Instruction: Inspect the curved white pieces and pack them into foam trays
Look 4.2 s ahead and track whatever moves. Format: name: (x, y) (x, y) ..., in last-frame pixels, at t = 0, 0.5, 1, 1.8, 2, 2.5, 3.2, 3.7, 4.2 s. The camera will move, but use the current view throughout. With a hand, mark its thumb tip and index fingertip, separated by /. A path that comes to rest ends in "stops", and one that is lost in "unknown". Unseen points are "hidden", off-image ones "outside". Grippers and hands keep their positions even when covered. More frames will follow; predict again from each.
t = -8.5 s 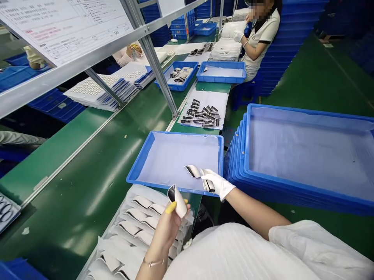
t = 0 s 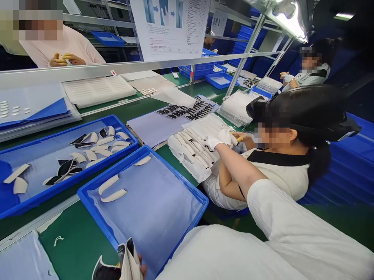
bunch of curved white pieces: hidden hidden (124, 267) (139, 261) (140, 258) (164, 230) (170, 228) (174, 225) (167, 228)
curved white piece with black inside: hidden hidden (198, 163) (184, 196) (183, 196) (189, 196) stops

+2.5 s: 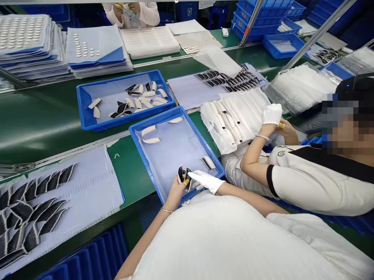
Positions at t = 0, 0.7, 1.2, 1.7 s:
left hand: (191, 179)/(187, 174) (191, 175)/(193, 177) (190, 175)/(194, 177) (187, 175)/(187, 176)
right hand: (189, 172)/(188, 178) (194, 178)/(194, 175) unknown

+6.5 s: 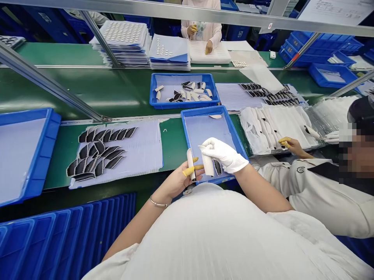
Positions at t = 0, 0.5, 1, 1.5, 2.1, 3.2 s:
curved white piece with black inside: (207, 163) (199, 164) (200, 164) (199, 164) (197, 163) (195, 163)
left hand: (196, 165)/(199, 160) (195, 165)/(201, 160) (197, 164)/(203, 159) (199, 164)/(201, 162) (188, 160)/(203, 164) (195, 158)/(197, 159)
right hand: (200, 150)/(202, 148) (194, 151)/(199, 152) (196, 150)/(200, 151) (196, 151)/(199, 150) (199, 144)/(198, 151) (191, 181)/(185, 154)

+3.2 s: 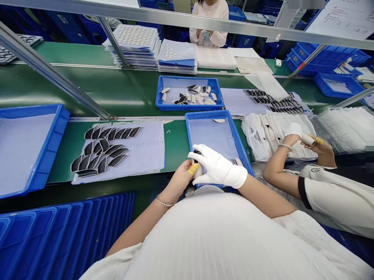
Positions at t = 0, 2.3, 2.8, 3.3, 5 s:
curved white piece with black inside: (198, 166) hidden (229, 150) stops
curved white piece with black inside: (219, 121) (219, 121) (219, 121) (217, 114) (173, 158)
left hand: (199, 162)/(201, 163) (199, 169)/(196, 170) (194, 170)/(191, 173) (186, 177)/(188, 179) (174, 154)/(177, 157)

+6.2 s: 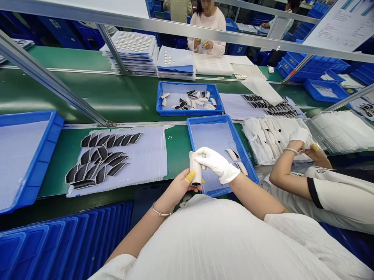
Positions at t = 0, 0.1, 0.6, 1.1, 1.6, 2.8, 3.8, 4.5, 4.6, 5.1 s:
curved white piece with black inside: (197, 169) (193, 166) (195, 168) (198, 171) (200, 168) (204, 178) (211, 162) (215, 162) (219, 164) (221, 160)
left hand: (195, 170)/(200, 175) (190, 168)/(197, 173) (202, 173)/(197, 172) (192, 167)/(204, 173) (197, 166)/(201, 168) (204, 176)/(207, 180) (210, 168)/(206, 163) (219, 169)/(214, 163) (221, 164)/(219, 166) (216, 159)/(224, 164)
right hand: (193, 157)/(194, 157) (190, 165)/(189, 153) (193, 157)/(195, 161) (204, 154)/(200, 158) (199, 170)/(197, 147) (214, 172)/(206, 163) (219, 147)/(212, 148) (222, 147)/(214, 147) (227, 151)/(216, 150) (227, 150)/(219, 153)

